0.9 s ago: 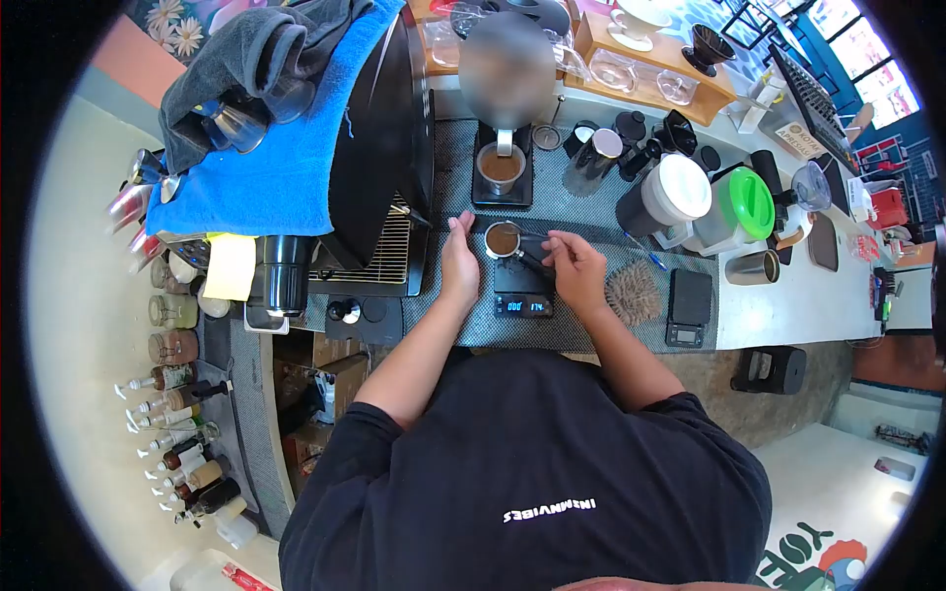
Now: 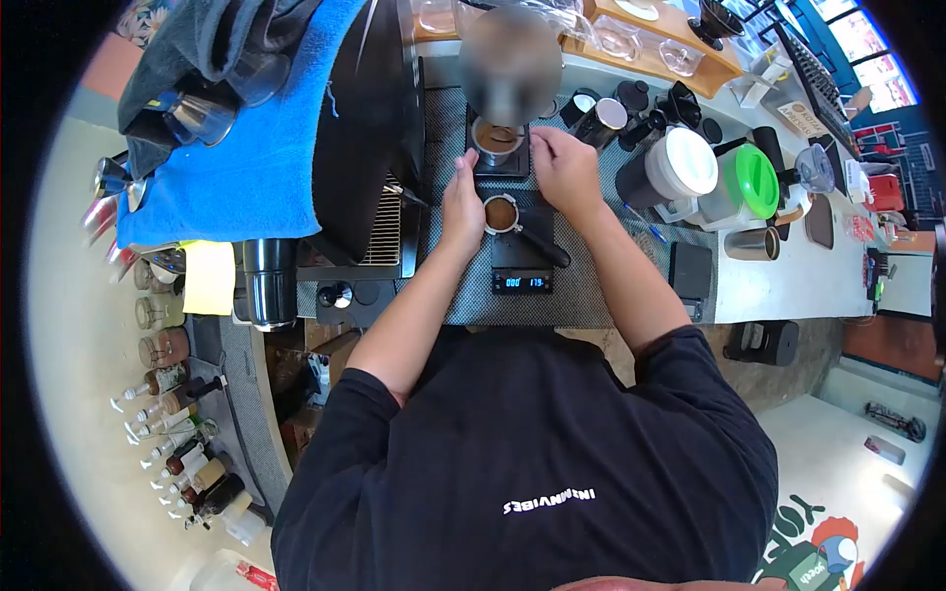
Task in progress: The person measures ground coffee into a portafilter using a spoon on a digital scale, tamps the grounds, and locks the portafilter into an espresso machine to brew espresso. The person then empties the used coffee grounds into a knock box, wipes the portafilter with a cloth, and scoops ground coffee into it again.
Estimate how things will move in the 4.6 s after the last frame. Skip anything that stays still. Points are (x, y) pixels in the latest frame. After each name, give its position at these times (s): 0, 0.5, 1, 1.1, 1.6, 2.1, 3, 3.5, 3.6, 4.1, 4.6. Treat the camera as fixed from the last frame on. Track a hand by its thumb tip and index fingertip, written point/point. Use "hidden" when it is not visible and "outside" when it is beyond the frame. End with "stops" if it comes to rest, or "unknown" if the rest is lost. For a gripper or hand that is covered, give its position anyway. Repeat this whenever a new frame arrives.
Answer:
small metal spoon: (517, 137) (518, 137) (529, 171) (528, 193) (531, 211) (533, 149) (507, 135) (533, 129) (539, 140) hidden hidden
left hand: (456, 157)/(475, 153) (459, 153)/(477, 150) (449, 176)/(468, 171) (446, 186)/(465, 180) (441, 196)/(458, 188) (437, 198)/(456, 190) (445, 175)/(460, 169) (496, 161)/(475, 140) (493, 166)/(470, 146) (467, 237)/(450, 211) (480, 250)/(460, 223)
right hand: (536, 138)/(536, 129) (535, 135)/(533, 130) (561, 173)/(555, 169) (556, 197)/(551, 192) (554, 215)/(548, 208) (567, 156)/(562, 155) (540, 138)/(538, 138) (544, 130)/(541, 127) (552, 136)/(548, 131) (516, 166)/(531, 141) (516, 166)/(532, 141)

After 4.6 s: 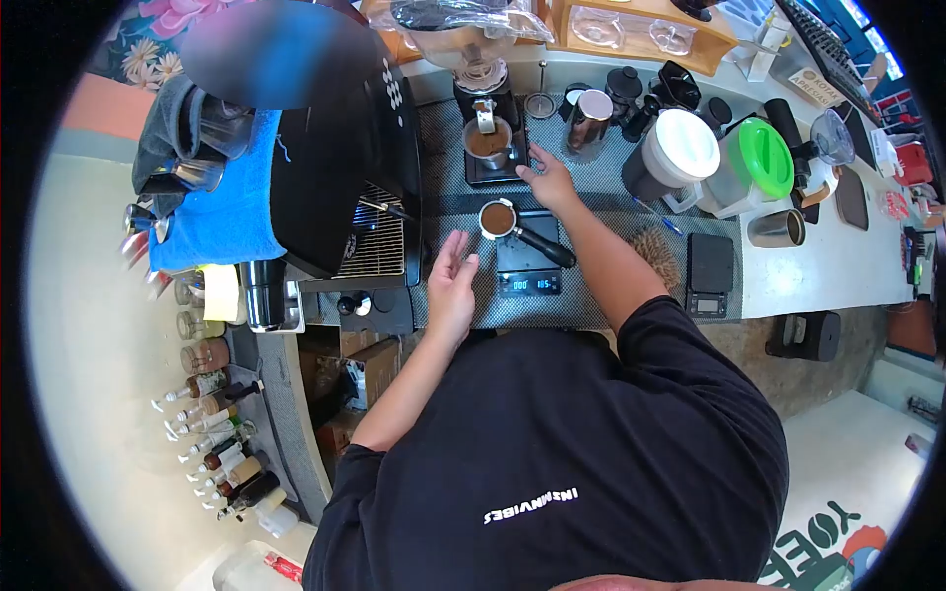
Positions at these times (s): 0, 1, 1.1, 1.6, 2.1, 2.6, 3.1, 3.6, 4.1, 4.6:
small metal spoon: hidden (495, 151) (499, 152) (514, 151) (531, 114) (525, 112) (518, 127) (525, 168) (519, 225) (520, 226)
left hand: (474, 255)/(456, 231) (474, 263)/(459, 239) (471, 261)/(457, 237) (500, 176)/(453, 146) (513, 143)/(466, 104) (507, 140)/(473, 105) (493, 157)/(476, 133) (482, 180)/(474, 172) (471, 226)/(461, 202) (481, 238)/(468, 212)
right hand: (516, 170)/(532, 143) (500, 143)/(512, 144) (508, 150)/(514, 150) (531, 156)/(531, 151) (555, 130)/(557, 129) (540, 122)/(543, 118) (540, 131)/(538, 127) (555, 183)/(555, 181) (539, 224)/(544, 222) (541, 228)/(543, 228)

